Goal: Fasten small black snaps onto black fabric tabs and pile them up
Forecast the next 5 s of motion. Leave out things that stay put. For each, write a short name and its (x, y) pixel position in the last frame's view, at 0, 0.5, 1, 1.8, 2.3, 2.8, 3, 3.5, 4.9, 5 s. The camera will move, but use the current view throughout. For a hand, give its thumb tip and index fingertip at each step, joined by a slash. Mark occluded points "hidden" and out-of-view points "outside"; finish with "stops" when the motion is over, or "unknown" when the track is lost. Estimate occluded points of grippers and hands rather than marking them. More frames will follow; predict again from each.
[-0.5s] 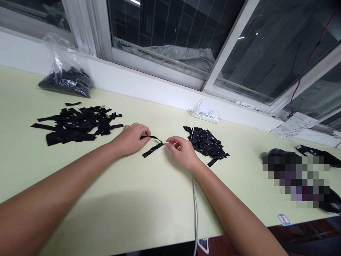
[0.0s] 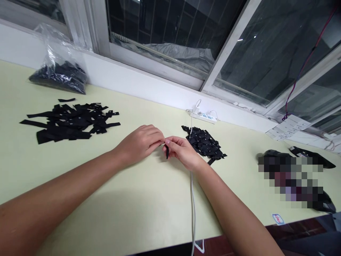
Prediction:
black fabric tab: (167, 151) (163, 141) (168, 140) (178, 134) (169, 140) (170, 137) (175, 134) (174, 134) (167, 137) (167, 138)
left hand: (162, 142)/(164, 145) (166, 139)/(168, 142) (165, 143)/(171, 143) (168, 142)/(171, 143) (159, 134)/(160, 135) (163, 132)/(164, 131) (166, 134)/(168, 134) (169, 137)/(172, 139) stops
right hand: (165, 140)/(163, 145) (168, 138)/(167, 141) (170, 143)/(165, 143) (179, 137)/(178, 138) (173, 142)/(172, 144) (170, 139)/(171, 142) (174, 135)/(175, 138) (174, 136)/(174, 138) (172, 140)/(170, 142) (173, 140)/(171, 142)

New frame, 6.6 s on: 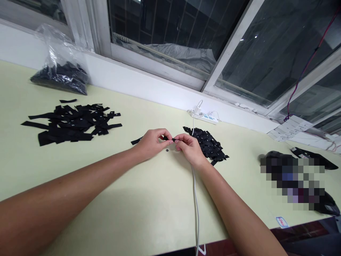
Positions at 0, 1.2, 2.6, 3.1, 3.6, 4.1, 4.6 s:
left hand: (172, 141)/(171, 142) (165, 134)/(166, 136) (166, 136)/(167, 138) (166, 137)/(167, 139) (168, 140)/(169, 142) (173, 146)/(173, 149) (172, 145)/(173, 147)
right hand: (176, 141)/(174, 140) (165, 152)/(161, 153) (169, 150)/(170, 153) (174, 155)/(173, 158) (176, 146)/(174, 143) stops

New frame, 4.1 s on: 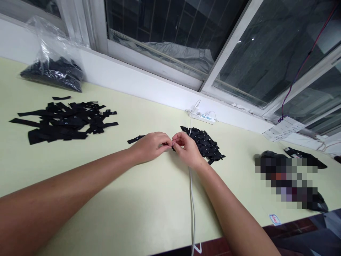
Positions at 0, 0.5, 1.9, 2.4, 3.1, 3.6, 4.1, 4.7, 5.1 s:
right hand: (173, 144)/(173, 141) (173, 144)/(173, 142) (184, 132)/(185, 137) (180, 134)/(183, 137) stops

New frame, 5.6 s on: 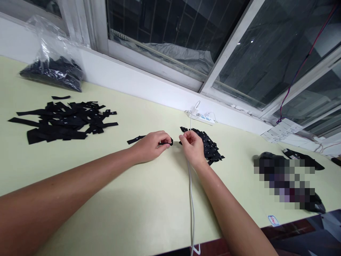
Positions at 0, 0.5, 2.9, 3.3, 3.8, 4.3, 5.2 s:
black fabric tab: (136, 139) (136, 139) (136, 139) (141, 137) (177, 153) (167, 147) (165, 145)
left hand: (169, 145)/(170, 146) (169, 145)/(170, 146) (198, 211)/(209, 217) (140, 137)/(137, 140) (170, 152)/(173, 153) (163, 146)/(168, 150) (160, 148)/(165, 148)
right hand: (181, 136)/(184, 140) (178, 137)/(180, 138) (186, 137)/(182, 136) (182, 137)/(178, 138) (172, 140)/(168, 147) (168, 145)/(166, 149) (166, 151)/(162, 158)

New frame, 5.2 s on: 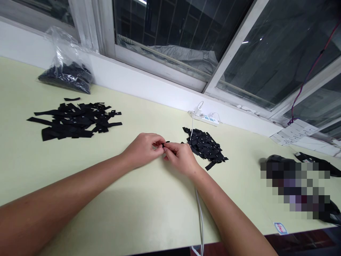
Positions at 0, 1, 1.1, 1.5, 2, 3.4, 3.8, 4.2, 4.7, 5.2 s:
black fabric tab: (165, 144) (164, 145) (163, 145) (164, 142) (170, 139) (165, 142) (165, 143) (165, 141) (169, 139) (172, 140)
left hand: (161, 148)/(166, 148) (159, 147)/(162, 149) (160, 147)/(164, 147) (159, 139)/(160, 140) (164, 143)/(167, 142) (165, 144)/(166, 144) (164, 144)/(167, 145) (164, 142)/(165, 143) (163, 137)/(161, 137) (166, 139)/(166, 137)
right hand: (167, 151)/(162, 157) (166, 153)/(161, 158) (166, 152)/(161, 156) (169, 146)/(166, 151) (171, 141)/(170, 143) (168, 146)/(165, 145) (168, 146)/(165, 146) (170, 145)/(167, 145) (172, 142)/(171, 143) (173, 142)/(172, 142)

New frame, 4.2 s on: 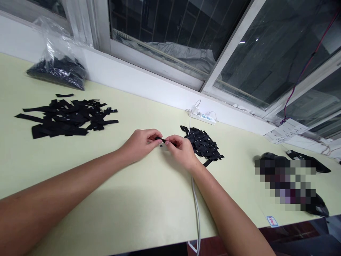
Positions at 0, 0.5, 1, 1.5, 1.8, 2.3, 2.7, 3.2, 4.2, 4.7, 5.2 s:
black fabric tab: (162, 139) (166, 137) (169, 138) (165, 140) (164, 141) (162, 141) (162, 142) (162, 142) (163, 141) (168, 137) (167, 139)
left hand: (162, 140)/(163, 141) (160, 135)/(159, 135) (163, 137)/(164, 135) (164, 142)/(167, 143) (164, 142)/(164, 143) (166, 143)/(162, 141) (166, 146)/(160, 141) (167, 146)/(161, 141) (165, 143)/(161, 140) (160, 133)/(156, 131) (163, 143)/(166, 145)
right hand: (167, 143)/(165, 143) (170, 140)/(169, 141) (171, 140)/(170, 141) (167, 144)/(163, 144) (166, 144)/(163, 144) (167, 144)/(162, 144) (167, 146)/(163, 146) (166, 146)/(164, 145) (168, 143)/(166, 143) (172, 139)/(171, 140) (170, 141)/(168, 141)

